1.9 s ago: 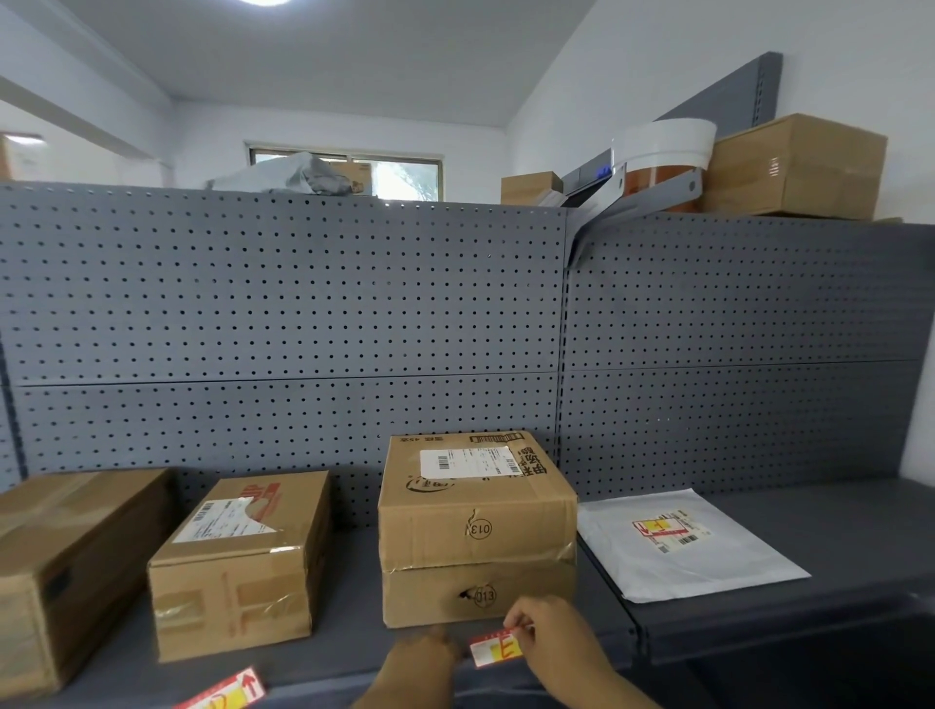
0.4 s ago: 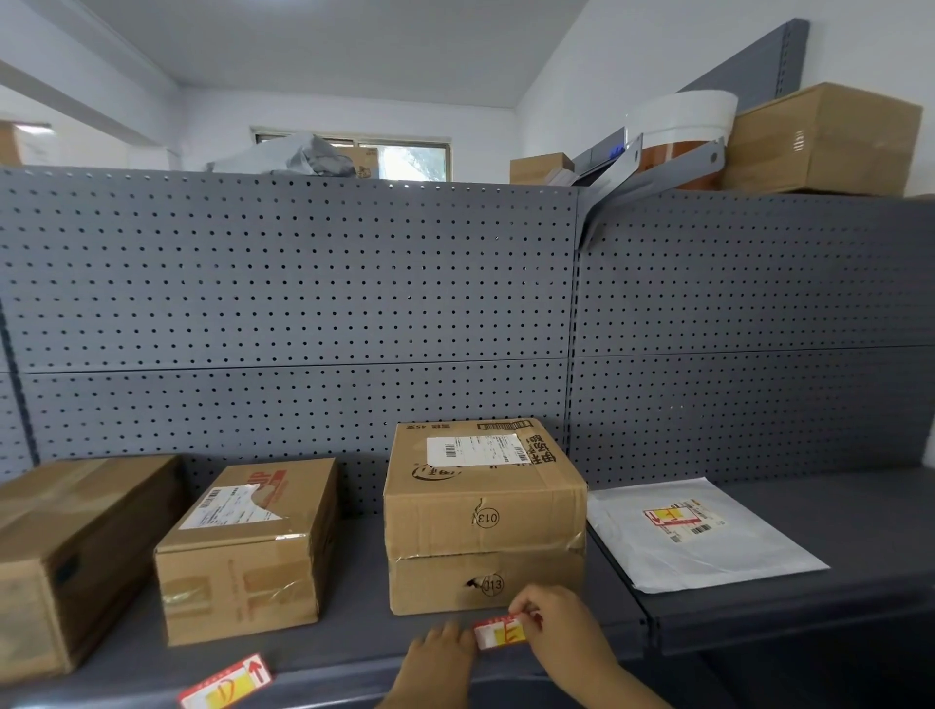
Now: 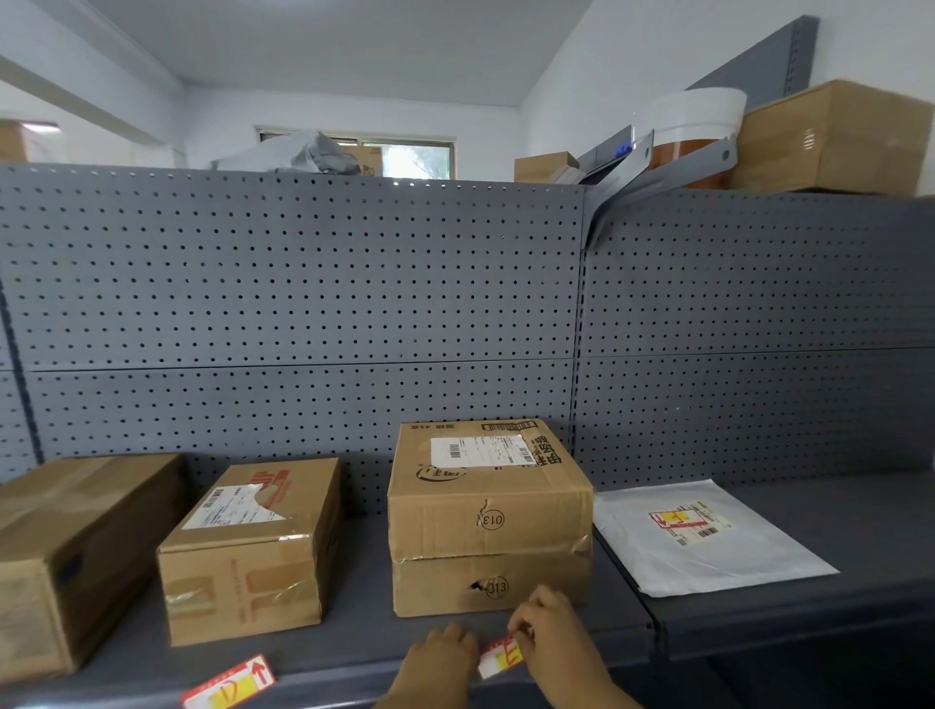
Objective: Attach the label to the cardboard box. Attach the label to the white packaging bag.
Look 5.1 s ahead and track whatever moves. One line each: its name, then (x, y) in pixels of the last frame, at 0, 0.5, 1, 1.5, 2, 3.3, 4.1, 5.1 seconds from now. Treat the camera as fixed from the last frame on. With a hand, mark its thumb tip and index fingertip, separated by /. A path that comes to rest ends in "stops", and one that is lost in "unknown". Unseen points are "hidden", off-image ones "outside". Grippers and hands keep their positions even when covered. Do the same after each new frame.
red and yellow label marked E: (503, 656) (531, 643) stops
red and yellow label marked F: (679, 517) (679, 517) (679, 517) (679, 517) (662, 516) (770, 568) (756, 620) (762, 628)
left hand: (464, 667)/(468, 633) (517, 608)/(526, 595) (631, 587)/(635, 574) (661, 545)/(667, 539) (675, 605)/(649, 572) (738, 606)/(732, 586) (720, 642)/(717, 608) (724, 621)/(724, 600)
right hand: (507, 627)/(502, 629) (577, 598)/(567, 599) (719, 613)/(707, 616) (728, 530)/(726, 537) (657, 497)/(686, 519) (786, 568)/(784, 570) (766, 590)/(749, 592) (782, 609)/(760, 598)

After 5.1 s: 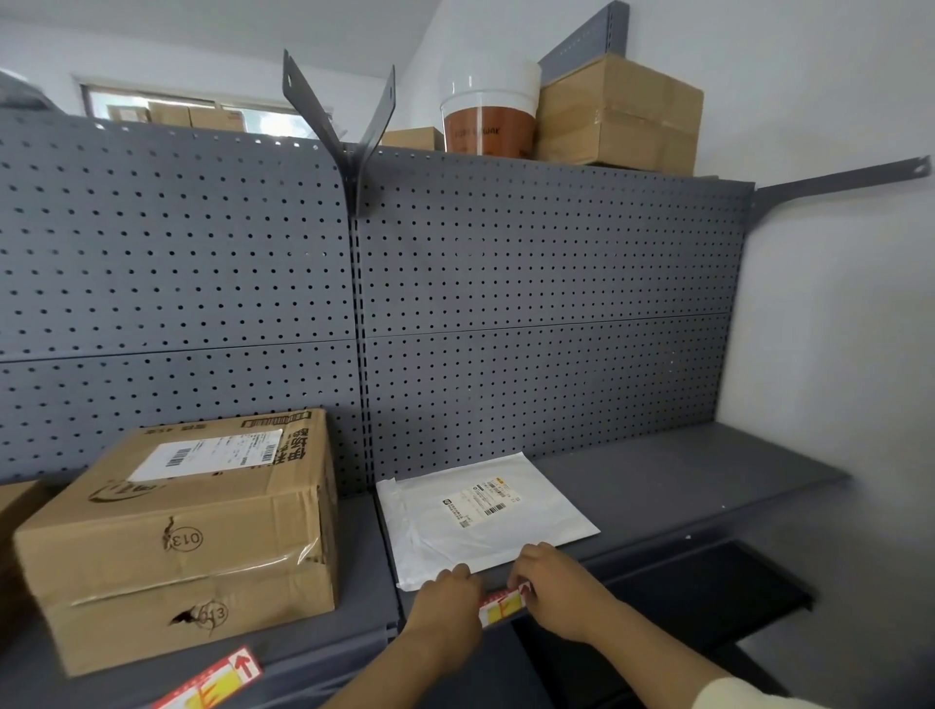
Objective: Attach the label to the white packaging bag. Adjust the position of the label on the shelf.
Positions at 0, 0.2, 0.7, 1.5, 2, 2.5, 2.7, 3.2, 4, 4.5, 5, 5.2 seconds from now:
red and yellow label marked E: (209, 684) (209, 684) (209, 684) (208, 691) (194, 702) (194, 701) (204, 696) (200, 701) outside outside (209, 708) (213, 705)
left hand: (466, 606)/(477, 581) (468, 605)/(480, 581) (465, 611)/(478, 583) (165, 674)/(181, 644) outside/(162, 689) outside/(161, 681) outside/(174, 677) outside/(162, 685) outside/(161, 688) outside/(178, 684) outside outside
right hand: (523, 582)/(508, 574) (529, 584)/(513, 574) (524, 584)/(508, 577) (259, 651)/(234, 635) (248, 672)/(218, 663) (238, 647)/(218, 661) (243, 655)/(223, 653) (245, 652)/(230, 648) outside/(211, 673) outside/(206, 678) outside/(118, 708) outside

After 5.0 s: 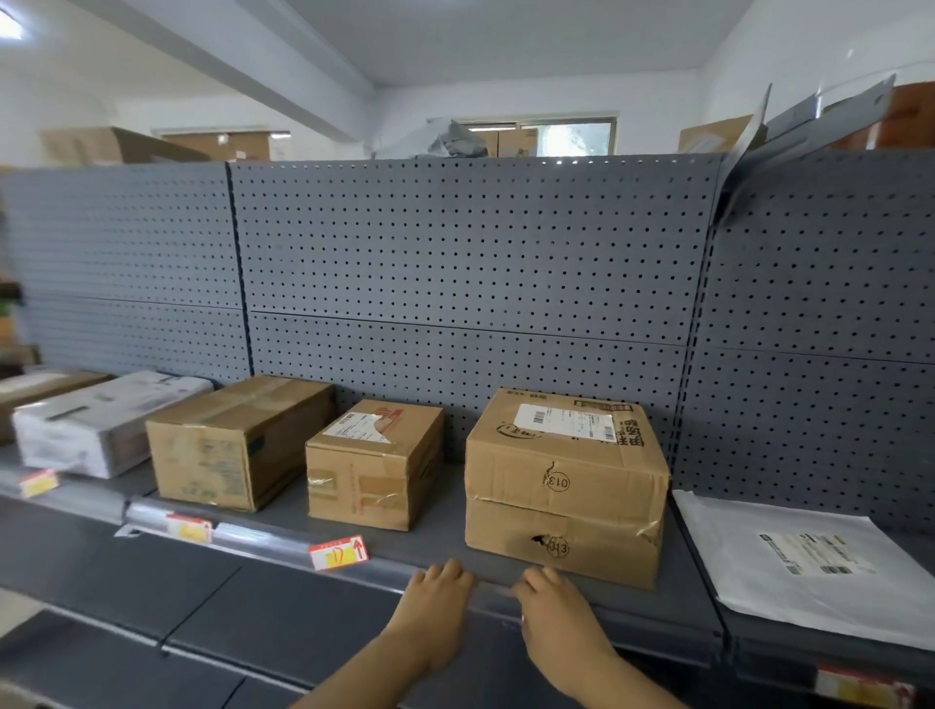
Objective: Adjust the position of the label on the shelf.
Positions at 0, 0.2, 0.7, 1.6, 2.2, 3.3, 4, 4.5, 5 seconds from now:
red and yellow label marked D: (337, 553) (337, 553) (334, 554) (339, 567) (329, 563) (357, 570) stops
left hand: (462, 613)/(477, 570) (381, 599)/(394, 560) (295, 557)/(317, 531) (295, 552)/(321, 526) (270, 529)/(299, 503) (138, 458)/(168, 444) (135, 489)/(169, 474) (156, 524)/(197, 513) (142, 514)/(177, 505)
right hand: (524, 607)/(509, 582) (458, 594)/(436, 569) (364, 543)/(352, 520) (334, 555)/(341, 538) (326, 543)/(323, 532) (176, 461)/(183, 460) (187, 525)/(192, 515) (198, 522)/(200, 513) (184, 514)/(190, 512)

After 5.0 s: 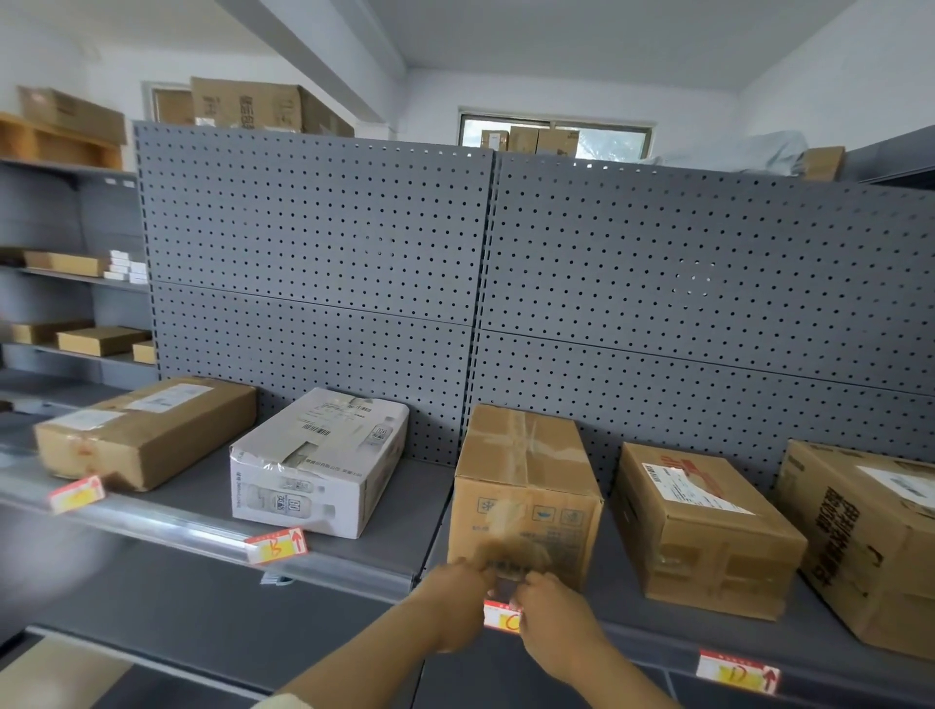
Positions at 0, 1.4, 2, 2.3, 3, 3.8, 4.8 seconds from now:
red and yellow label marked B: (276, 545) (269, 546) (263, 555) (259, 555) (220, 550) stops
left hand: (465, 600)/(487, 584) (246, 546)/(273, 529) (239, 534)/(265, 530) (236, 540)/(268, 536) (208, 567)/(254, 531) (24, 494)/(72, 470) (48, 480)/(72, 474)
right hand: (528, 603)/(513, 595) (307, 531)/(304, 516) (307, 544)/(306, 537) (295, 547)/(290, 535) (240, 556)/(252, 545) (87, 473)/(87, 477) (83, 481)/(80, 486)

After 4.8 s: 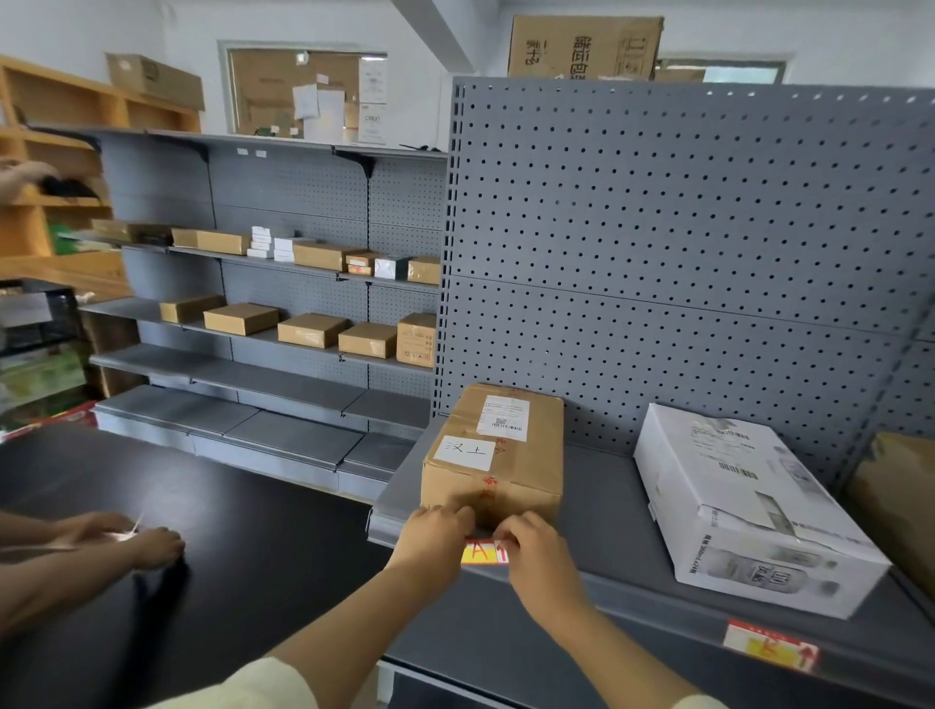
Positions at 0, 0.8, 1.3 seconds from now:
left hand: (453, 528)/(466, 519) (445, 535)/(473, 528) (449, 556)/(480, 537)
right hand: (501, 533)/(494, 539) (498, 593)/(477, 561) (503, 574)/(484, 552)

